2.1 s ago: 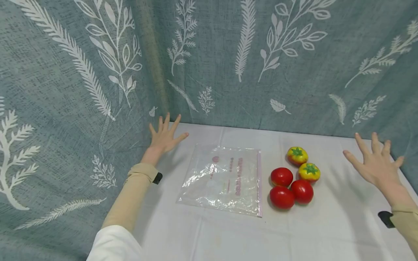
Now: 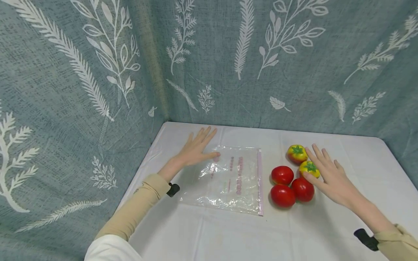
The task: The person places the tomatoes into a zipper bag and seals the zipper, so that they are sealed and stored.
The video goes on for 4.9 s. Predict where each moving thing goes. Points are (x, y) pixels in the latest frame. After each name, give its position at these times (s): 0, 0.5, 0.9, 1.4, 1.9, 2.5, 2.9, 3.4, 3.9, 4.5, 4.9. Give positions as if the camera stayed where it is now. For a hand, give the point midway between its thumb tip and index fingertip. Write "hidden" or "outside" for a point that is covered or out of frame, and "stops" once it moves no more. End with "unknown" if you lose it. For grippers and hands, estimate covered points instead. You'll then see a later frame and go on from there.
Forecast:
right hand: (293, 160) (280, 170) (265, 185) (255, 200) (252, 202) (252, 204) (251, 204) (250, 204) (249, 205) (247, 206) (244, 208)

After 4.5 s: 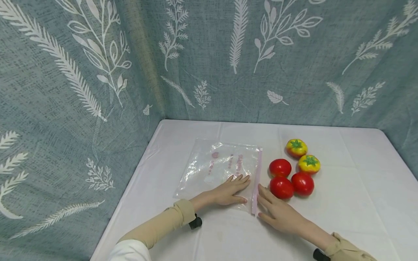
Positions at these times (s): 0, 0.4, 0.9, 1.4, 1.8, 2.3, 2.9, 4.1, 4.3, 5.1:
left hand: (240, 188) (241, 189) (240, 185) (239, 183) (240, 184) (238, 182) (235, 180) stops
right hand: (245, 202) (243, 204) (241, 204) (241, 202) (242, 203) (241, 202) (240, 201) (245, 198) (247, 199) (267, 182)

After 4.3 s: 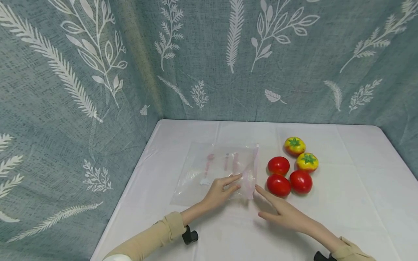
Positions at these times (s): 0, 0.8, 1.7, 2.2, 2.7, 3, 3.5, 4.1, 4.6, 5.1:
red tomato: (279, 186) (279, 186) (279, 186) (278, 185) (279, 185) (278, 183) (275, 180) (266, 175) (257, 176) (253, 177)
right hand: (246, 197) (265, 180) (266, 182) (264, 183) (266, 183) (266, 182) (266, 178) (259, 172) (251, 171) (246, 173)

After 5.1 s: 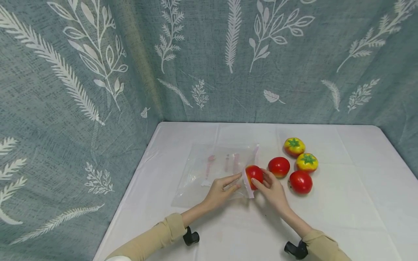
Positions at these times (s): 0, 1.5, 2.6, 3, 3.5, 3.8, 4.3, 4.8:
red tomato: (253, 177) (236, 174) (232, 173) stops
right hand: (247, 173) (232, 173) (235, 169) (245, 165) (275, 155) (291, 155) (302, 164) (299, 175)

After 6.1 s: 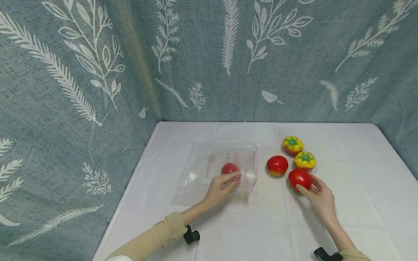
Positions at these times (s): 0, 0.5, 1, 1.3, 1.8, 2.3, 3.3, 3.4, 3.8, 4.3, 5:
red tomato: (231, 173) (231, 173) (231, 173) (231, 173) (231, 173) (227, 173) (222, 174) stops
red tomato: (300, 180) (295, 174) (285, 169) (272, 169) (255, 172) (247, 171) (241, 169) stops
right hand: (293, 177) (289, 172) (280, 167) (268, 166) (249, 169) (241, 169) (237, 167) stops

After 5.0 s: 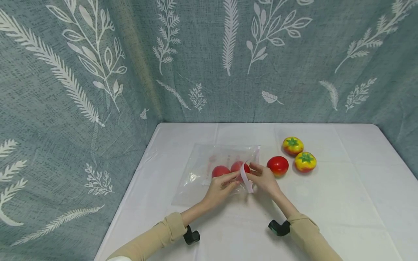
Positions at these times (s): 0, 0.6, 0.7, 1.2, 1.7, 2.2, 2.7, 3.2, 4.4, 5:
right hand: (238, 167) (247, 165) (250, 164) (261, 160) (272, 156) (272, 158) (270, 160) stops

